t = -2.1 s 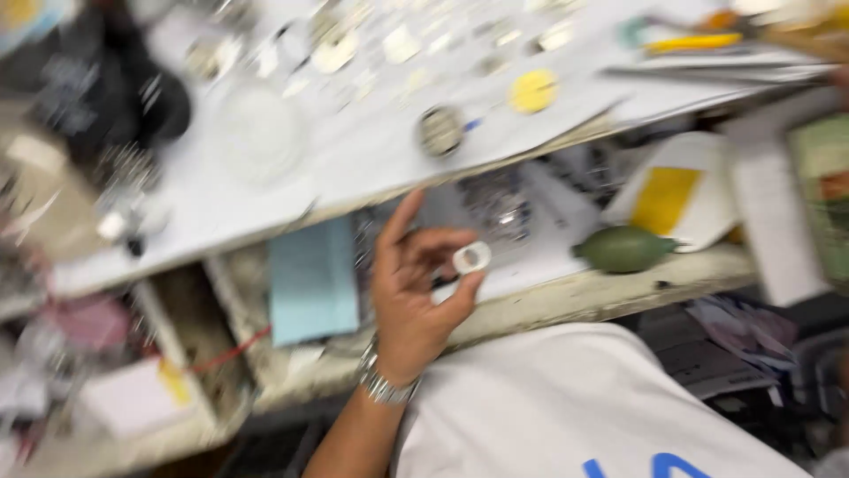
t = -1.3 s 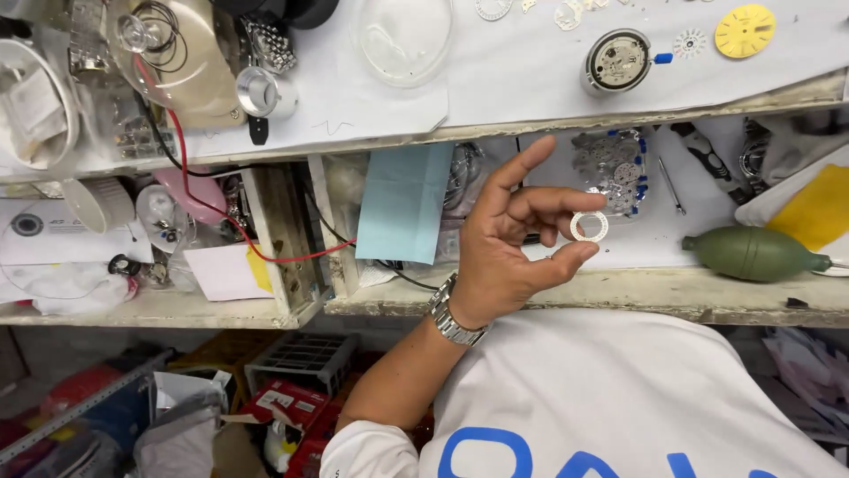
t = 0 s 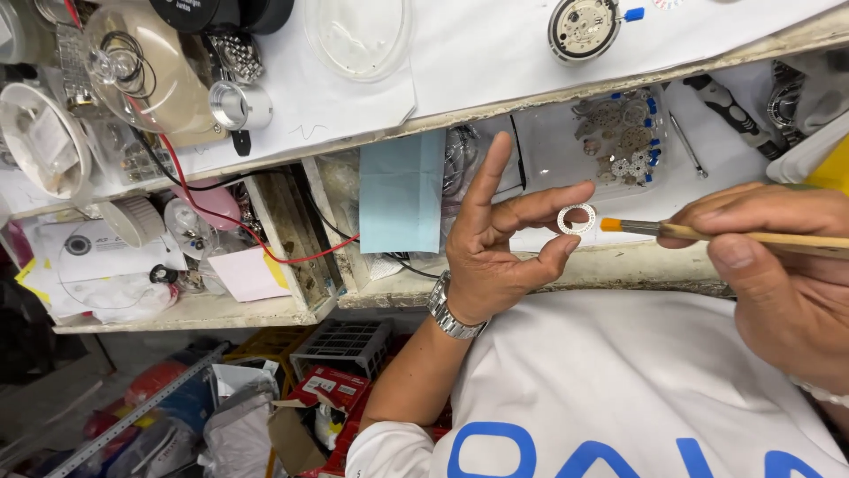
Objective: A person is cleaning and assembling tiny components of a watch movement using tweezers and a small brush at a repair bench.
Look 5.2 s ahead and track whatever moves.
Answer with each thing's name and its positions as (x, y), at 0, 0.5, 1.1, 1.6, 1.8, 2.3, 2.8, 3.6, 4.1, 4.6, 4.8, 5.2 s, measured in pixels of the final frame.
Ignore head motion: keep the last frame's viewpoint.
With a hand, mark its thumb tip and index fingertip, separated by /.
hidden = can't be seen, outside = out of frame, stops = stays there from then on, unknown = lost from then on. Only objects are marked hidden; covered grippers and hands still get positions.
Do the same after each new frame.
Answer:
white date ring: (576, 219) (534, 219) (496, 193) (509, 190) (511, 191) (519, 186) (529, 185) stops
wooden brush with orange bristles: (736, 236) (703, 260) (666, 249) (623, 241) (579, 246) (615, 223) (627, 228) (641, 224) (629, 221) (674, 214) (662, 211) (703, 203)
left hand: (577, 238)/(497, 139) (529, 236)/(519, 174) (471, 193)/(497, 166) (486, 191)/(511, 163) (490, 191)/(514, 165) (502, 189)/(521, 162) (511, 190)/(530, 163) (513, 189)/(533, 163) (513, 190)/(531, 163) (509, 187)/(529, 162) (507, 186)/(528, 160) (511, 186)/(525, 148)
right hand: (730, 233)/(700, 219) (705, 263)/(670, 241) (629, 246)/(622, 227) (578, 227)/(573, 211) (549, 225)/(544, 220) (570, 212)/(567, 207) (579, 217)/(575, 212) (591, 213)/(588, 211) (583, 206)/(581, 199) (611, 199)/(609, 186) (601, 197)/(600, 185) (640, 195)/(635, 183)

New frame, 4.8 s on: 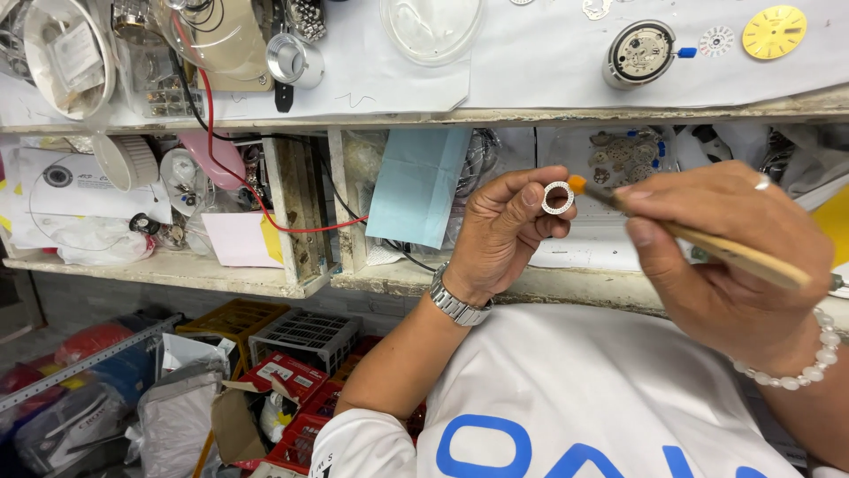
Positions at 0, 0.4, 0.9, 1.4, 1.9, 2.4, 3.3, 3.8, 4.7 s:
white date ring: (557, 198) (557, 198) (565, 204) (571, 210) (577, 215) (579, 215) (563, 198) (565, 191) (616, 41)
wooden brush with orange bristles: (690, 232) (723, 233) (707, 248) (698, 260) (676, 251) (684, 249) outside (763, 196) (702, 185)
left hand: (537, 194)/(560, 174) (541, 194)/(558, 163) (572, 208)/(535, 137) (576, 205)/(521, 132) (588, 212)/(528, 141) (591, 213)/(537, 143) (580, 207)/(569, 141) (567, 201)/(569, 183) (619, 81)/outside
right hand: (636, 212)/(637, 202) (668, 218)/(664, 207) (657, 227)/(659, 217) (645, 232)/(645, 229) (633, 226)/(633, 222) (642, 226)/(642, 228) outside/(840, 195) (776, 213)/(772, 186) (723, 202)/(728, 176)

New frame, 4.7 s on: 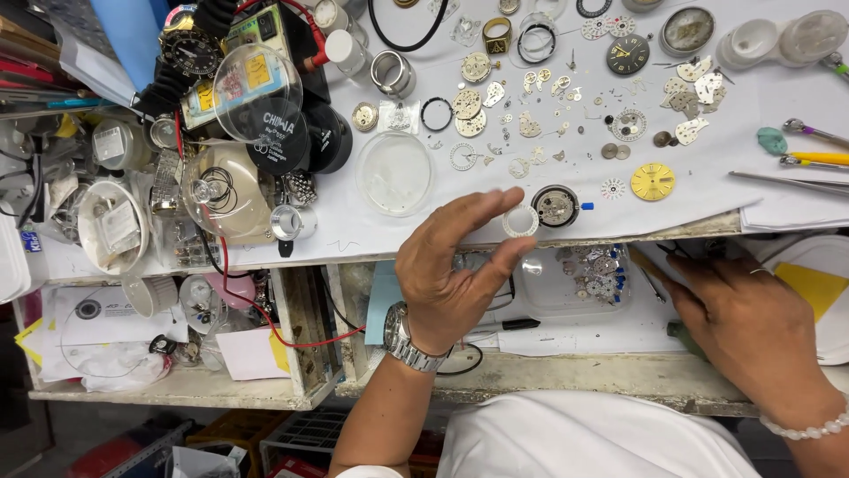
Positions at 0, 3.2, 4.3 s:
white date ring: (520, 220) (551, 208) (555, 207)
steel tweezers: (793, 185) (757, 248) (663, 258)
left hand: (532, 240)/(490, 202) (558, 212)/(505, 155) (558, 207)/(499, 148)
right hand: (676, 286)/(674, 263) (732, 261)/(736, 232) (622, 248)/(617, 234)

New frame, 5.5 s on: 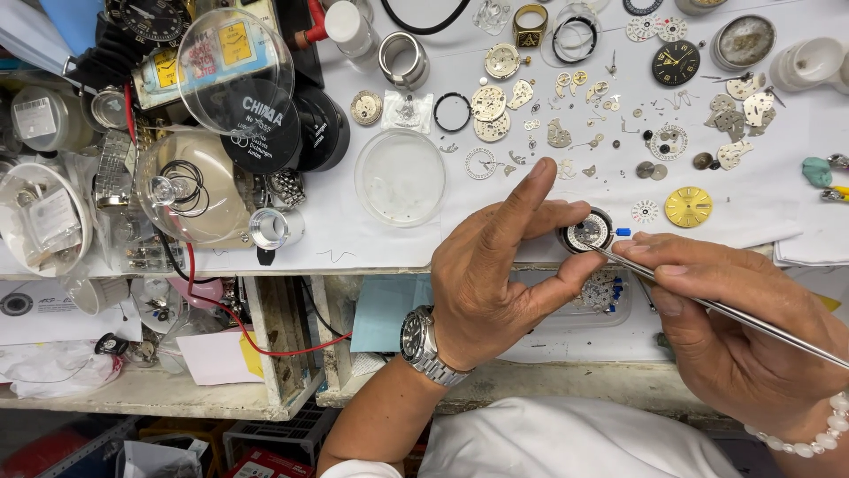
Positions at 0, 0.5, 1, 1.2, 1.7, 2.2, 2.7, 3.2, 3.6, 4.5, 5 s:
steel tweezers: (723, 309) (740, 305) (836, 269) outside (761, 226) (811, 244) (680, 239) (674, 235) (672, 234) (708, 237) (706, 235)
gold watch dial: (687, 207) (687, 207) (687, 207) (687, 207) (688, 209) (694, 226) (593, 235) stops
left hand: (598, 240)/(543, 177) (602, 246)/(542, 177) (631, 269)/(559, 164) (650, 285)/(579, 162) (623, 273)/(549, 142) (599, 271)/(536, 150) (577, 287)/(510, 151) (577, 287)/(516, 151) (577, 285)/(525, 154) (611, 251)/(545, 151) (605, 246)/(546, 149)
right hand: (661, 284)/(665, 274) (705, 294)/(714, 278) (825, 285)/outside (810, 318)/(842, 293) (675, 221)/(724, 197) (673, 250)/(753, 205) (585, 253)/(629, 221) (582, 251)/(619, 217) (580, 254)/(621, 215) (630, 238)/(664, 221) (629, 238)/(659, 218)

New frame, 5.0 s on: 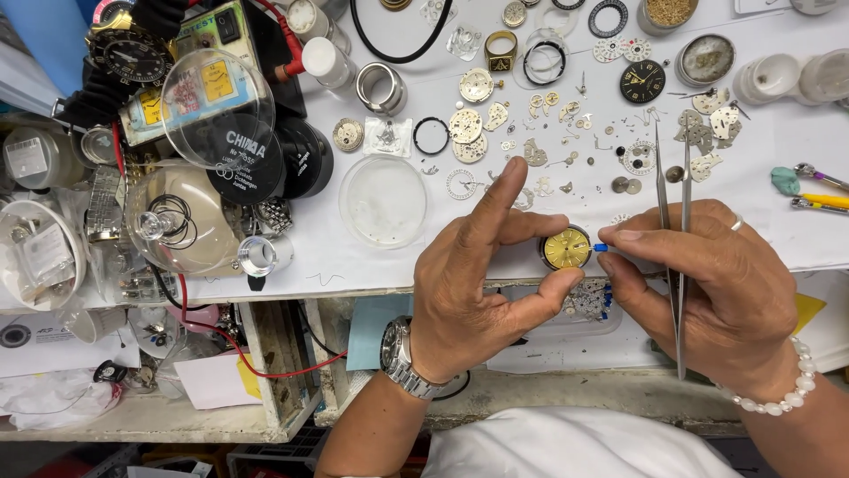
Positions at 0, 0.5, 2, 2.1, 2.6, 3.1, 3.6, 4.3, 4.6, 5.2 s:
steel tweezers: (675, 248) (675, 251) (678, 264) (683, 268) (691, 269) (695, 268) (698, 267) (680, 261) (675, 260) (712, 264)
gold watch dial: (566, 248) (569, 245) (607, 254) (612, 253) (609, 253) (604, 253) (608, 252) (613, 250) (602, 256) (531, 244)
watch movement with blue crown in round holder: (565, 248) (566, 247) (587, 252) (591, 251) (609, 258) (615, 259) (621, 257) (604, 250) (590, 253) (567, 262)
left hand: (579, 263)/(512, 175) (579, 262)/(516, 179) (580, 270)/(510, 179) (582, 270)/(518, 182) (590, 271)/(522, 180) (587, 272)/(523, 180) (584, 269)/(534, 183) (586, 270)/(531, 181) (583, 267)/(528, 184) (544, 252)/(462, 176)
right hand: (604, 253)/(630, 234) (606, 254)/(629, 239) (626, 252)/(651, 241) (633, 252)/(655, 245) (660, 244)/(673, 253) (673, 242)/(682, 253) (671, 239)/(682, 250) (622, 252)/(645, 240) (596, 269)/(633, 239) (645, 267)/(690, 213)

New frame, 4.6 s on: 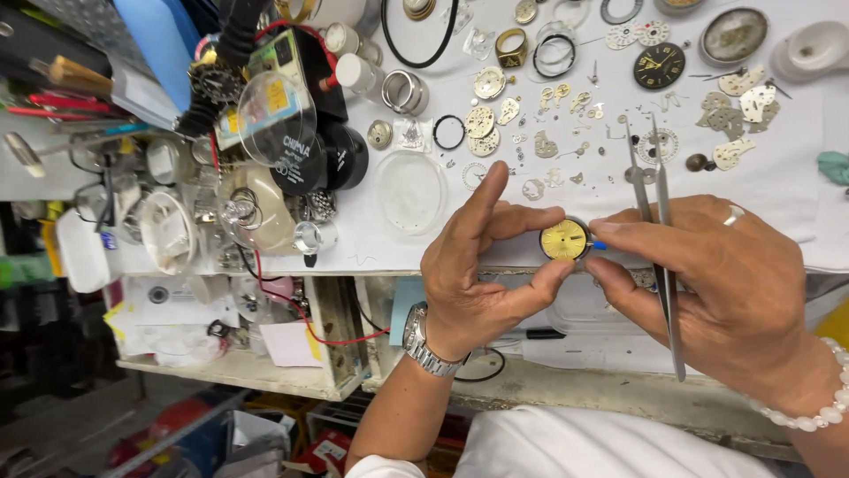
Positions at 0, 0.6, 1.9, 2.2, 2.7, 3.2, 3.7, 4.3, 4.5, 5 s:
steel tweezers: (661, 250) (701, 255) (627, 254) (642, 250) (623, 257) (623, 257) (630, 255) (653, 248) stops
gold watch dial: (562, 240) (511, 223) (527, 224) (519, 222) (521, 225) (522, 222) (520, 223) (547, 245) (550, 244) (565, 243)
watch movement with blue crown in round holder: (568, 239) (543, 247) (548, 248) (544, 249) (541, 252) (540, 251) (542, 251) (547, 245) (547, 245) (577, 244)
left hand: (569, 254)/(497, 174) (531, 238)/(445, 167) (547, 241)/(458, 152) (538, 241)/(449, 152) (540, 241)/(454, 155) (539, 240)/(456, 150) (539, 240)/(455, 153) (563, 256)/(487, 183) (565, 254)/(494, 182) (564, 261)/(482, 163)
right hand: (587, 257)/(612, 227) (638, 257)/(678, 202) (577, 251)/(584, 238) (582, 254)/(601, 233) (577, 249)/(578, 241) (572, 253)/(582, 239) (573, 257)/(588, 240) (591, 258)/(611, 224) (591, 259)/(610, 225) (591, 251)/(607, 219)

